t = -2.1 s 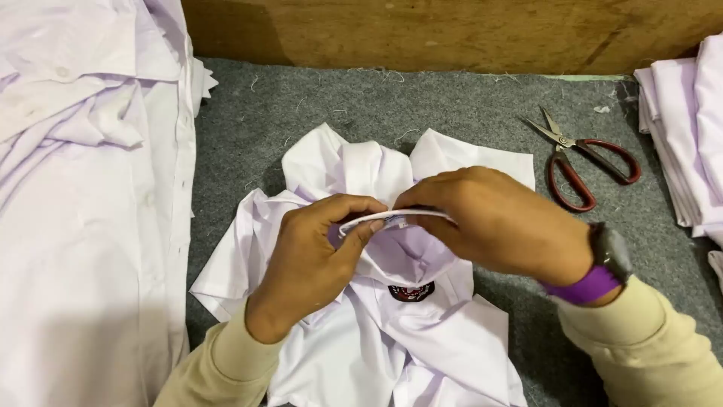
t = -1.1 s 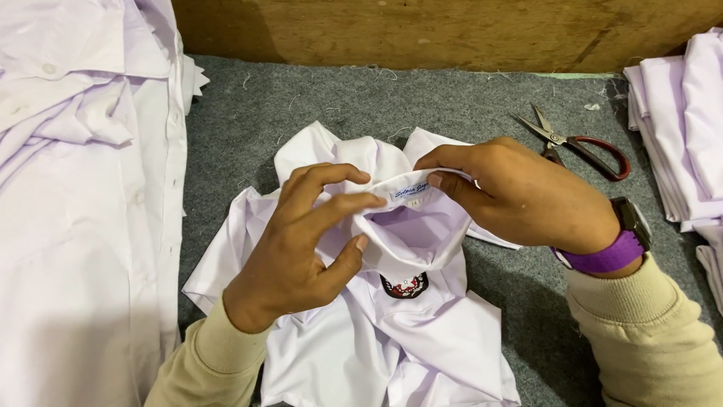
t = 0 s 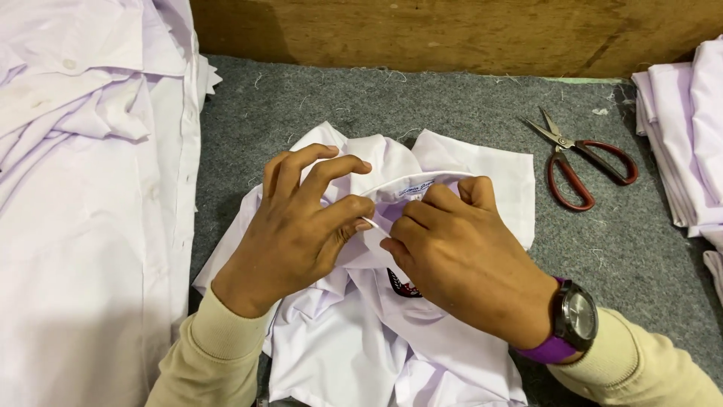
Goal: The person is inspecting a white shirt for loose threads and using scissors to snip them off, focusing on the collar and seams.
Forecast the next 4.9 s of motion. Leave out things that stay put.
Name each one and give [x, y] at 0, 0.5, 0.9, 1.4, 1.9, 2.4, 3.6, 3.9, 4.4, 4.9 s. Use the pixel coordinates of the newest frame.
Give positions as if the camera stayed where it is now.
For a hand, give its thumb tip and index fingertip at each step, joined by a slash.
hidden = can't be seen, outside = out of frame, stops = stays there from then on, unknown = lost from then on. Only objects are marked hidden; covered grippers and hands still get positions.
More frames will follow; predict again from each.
left hand: [366, 215]/[364, 213] [367, 221]/[370, 221] [372, 221]/[361, 212] [376, 221]/[372, 202] [348, 222]/[387, 198] [388, 228]/[382, 211] [381, 220]/[392, 207] [387, 225]/[388, 220] [401, 233]/[397, 226] [405, 241]/[400, 233]
right hand: [383, 240]/[412, 246] [373, 249]/[395, 248] [372, 255]/[398, 257] [399, 220]/[401, 193] [433, 195]/[419, 180] [414, 199]/[402, 188] [412, 192]/[399, 182] [434, 198]/[431, 168] [590, 182]/[595, 149] [561, 174]/[579, 147]

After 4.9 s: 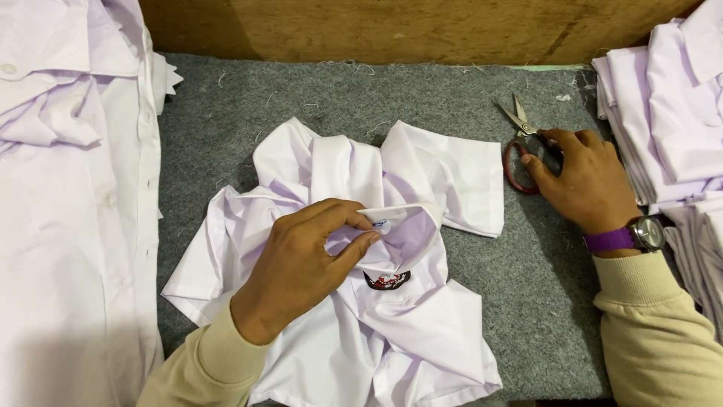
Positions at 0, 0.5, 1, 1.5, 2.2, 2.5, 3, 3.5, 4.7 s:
right hand: [528, 160]/[544, 132] [486, 184]/[480, 162] [381, 216]/[396, 227] [377, 216]/[392, 233] [390, 217]/[402, 238] [393, 217]/[395, 238] [389, 220]/[392, 238] [388, 220]/[381, 240] [385, 224]/[382, 244]

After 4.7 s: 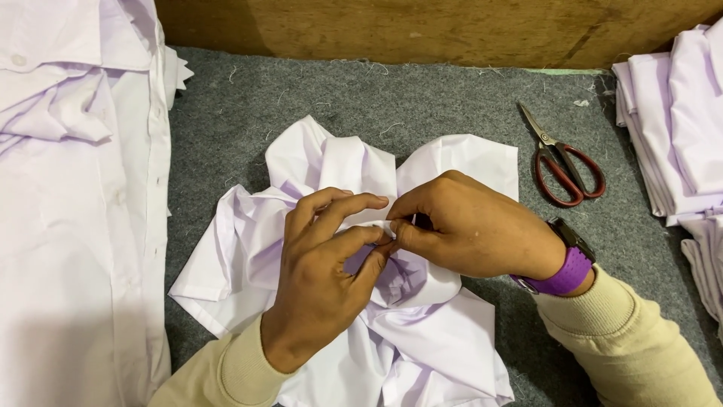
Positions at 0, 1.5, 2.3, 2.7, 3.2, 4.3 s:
left hand: [381, 244]/[389, 237] [385, 253]/[388, 248] [391, 256]/[394, 249] [391, 258]/[394, 254] [401, 258]/[393, 256] [393, 254]/[391, 233]
right hand: [401, 230]/[396, 251] [393, 229]/[424, 245] [395, 243]/[425, 252] [393, 245]/[421, 255] [398, 238]/[422, 256] [414, 233]/[422, 240]

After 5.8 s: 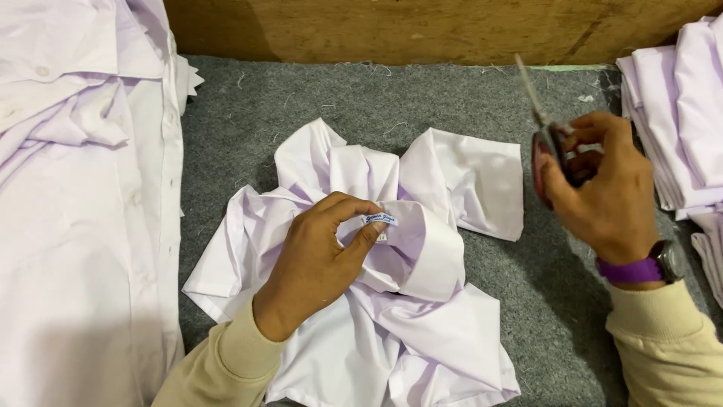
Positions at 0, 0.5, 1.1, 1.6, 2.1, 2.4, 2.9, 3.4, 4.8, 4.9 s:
red-handled scissors: [547, 138] [466, 297] [446, 270] [446, 258] [444, 260] [443, 260] [434, 265] [440, 242] stops
left hand: [381, 225]/[381, 212] [376, 217]/[375, 210] [370, 212]/[367, 214] [379, 220]/[370, 217] [381, 220]/[370, 215] [381, 220]/[370, 215] [385, 227]/[379, 213] [383, 226]/[380, 216] [373, 223]/[383, 209] [381, 230]/[386, 216]
right hand: [549, 161]/[577, 127] [498, 300]/[450, 311] [462, 263]/[442, 286] [466, 250]/[429, 272] [466, 256]/[424, 269] [465, 258]/[422, 267] [434, 282]/[429, 247] [432, 261]/[447, 229] [441, 261]/[449, 229] [442, 262]/[448, 229]

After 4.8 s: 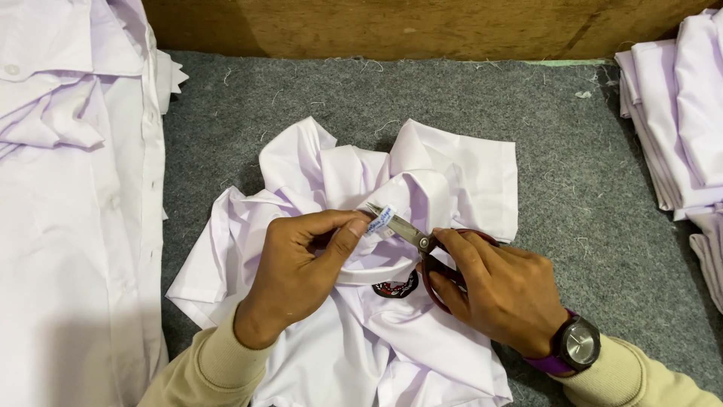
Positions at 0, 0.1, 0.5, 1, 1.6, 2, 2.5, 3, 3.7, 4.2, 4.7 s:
left hand: [361, 228]/[372, 213] [369, 235]/[375, 220] [378, 240]/[373, 236] [377, 240]/[371, 239] [378, 243]/[373, 238] [371, 232]/[365, 218] [353, 227]/[358, 220] [345, 227]/[355, 205] [356, 228]/[355, 191] [363, 226]/[352, 197] [360, 221]/[353, 196]

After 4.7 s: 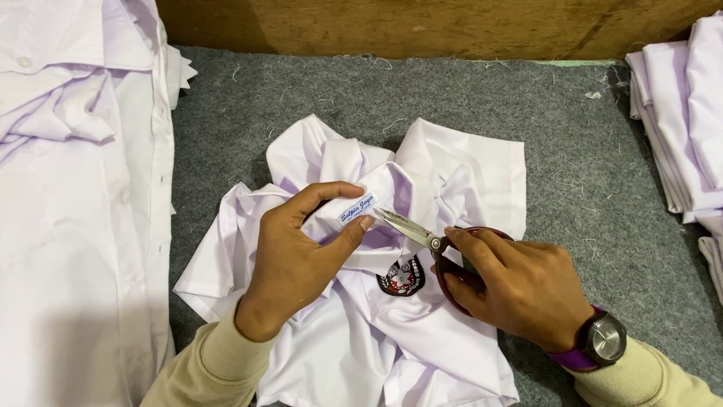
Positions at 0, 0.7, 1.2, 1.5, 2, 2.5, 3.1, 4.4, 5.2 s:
left hand: [368, 219]/[362, 194] [365, 218]/[360, 195] [376, 225]/[363, 193] [380, 232]/[364, 204] [381, 233]/[364, 211] [376, 238]/[365, 219] [376, 237]/[364, 223] [376, 240]/[365, 229] [377, 240]/[366, 231]
right hand: [445, 266]/[452, 232] [438, 273]/[444, 237] [437, 271]/[446, 237] [432, 278]/[445, 237] [433, 278]/[451, 243] [433, 274]/[451, 241] [438, 269]/[451, 238] [437, 273]/[453, 235] [436, 267]/[448, 235]

